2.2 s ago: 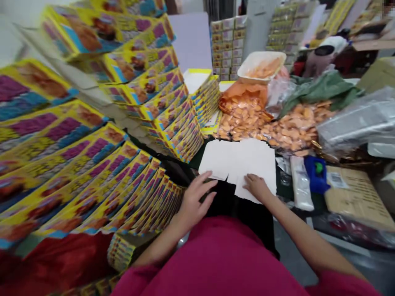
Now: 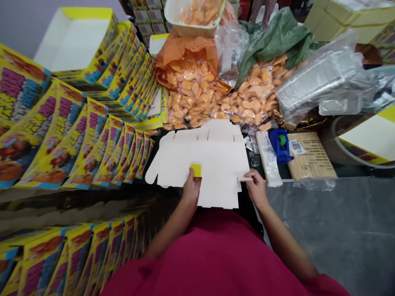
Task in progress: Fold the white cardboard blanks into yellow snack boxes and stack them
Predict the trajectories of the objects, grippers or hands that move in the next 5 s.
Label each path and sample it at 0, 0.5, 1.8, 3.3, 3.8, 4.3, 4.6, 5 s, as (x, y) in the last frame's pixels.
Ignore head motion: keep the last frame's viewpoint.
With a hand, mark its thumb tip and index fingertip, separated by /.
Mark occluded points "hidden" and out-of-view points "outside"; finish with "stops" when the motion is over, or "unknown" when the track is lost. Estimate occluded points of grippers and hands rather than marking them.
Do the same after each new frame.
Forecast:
yellow snack box with white inside: (204, 158) (219, 163) (219, 155) (204, 153) (207, 154) (216, 147) (209, 147) (215, 152)
left hand: (191, 167)/(201, 164) (209, 180)/(206, 172) unknown
right hand: (243, 179)/(244, 177) (233, 181)/(229, 178) (235, 184)/(239, 172) (232, 173)/(236, 162) (237, 177)/(243, 166) (230, 186)/(236, 173) (227, 185)/(230, 174) (223, 184)/(229, 173)

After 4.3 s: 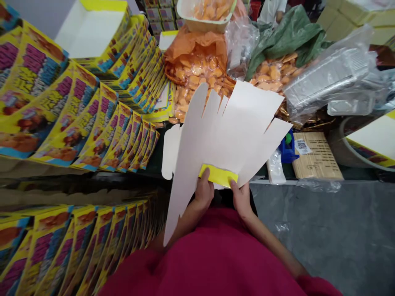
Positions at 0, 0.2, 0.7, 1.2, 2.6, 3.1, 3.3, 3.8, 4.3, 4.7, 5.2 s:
yellow snack box with white inside: (219, 144) (212, 144) (218, 150) (204, 154) (241, 150) (214, 145) (219, 140) (217, 148) (214, 149) (219, 154) (220, 156)
right hand: (232, 180)/(238, 169) (230, 179)/(232, 169) (225, 178)/(232, 168) (224, 177)/(228, 170) (235, 173)/(237, 165) (251, 171)/(254, 164) (242, 179)/(248, 171) (246, 172)/(244, 163) (223, 169)/(226, 164) (224, 161)/(227, 154) (228, 168)/(230, 163)

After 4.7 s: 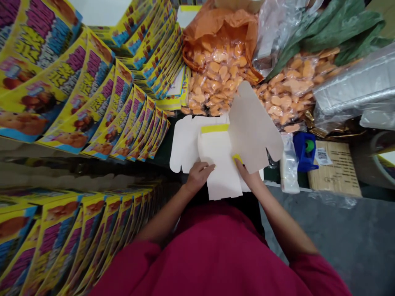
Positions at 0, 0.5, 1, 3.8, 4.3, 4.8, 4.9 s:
yellow snack box with white inside: (231, 152) (232, 154) (233, 148) (246, 171) (225, 153) hidden hidden
left hand: (210, 170)/(213, 167) (216, 186)/(219, 176) (220, 175)/(218, 177) (225, 171)/(222, 163) (185, 152)/(195, 146) (179, 188)/(191, 172) (177, 190)/(189, 174)
right hand: (236, 160)/(239, 153) (239, 169)/(241, 163) (236, 181)/(240, 173) unknown

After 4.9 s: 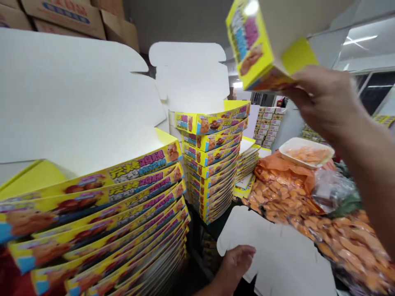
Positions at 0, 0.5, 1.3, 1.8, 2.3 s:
yellow snack box with white inside: (275, 49) (200, 85) hidden hidden hidden
left hand: (252, 257)/(257, 253) (244, 256)/(250, 254) (236, 250)/(235, 245) (250, 289)/(253, 292) (293, 276)/(290, 270)
right hand: (287, 101)/(276, 93) (214, 106)/(216, 110) outside outside outside

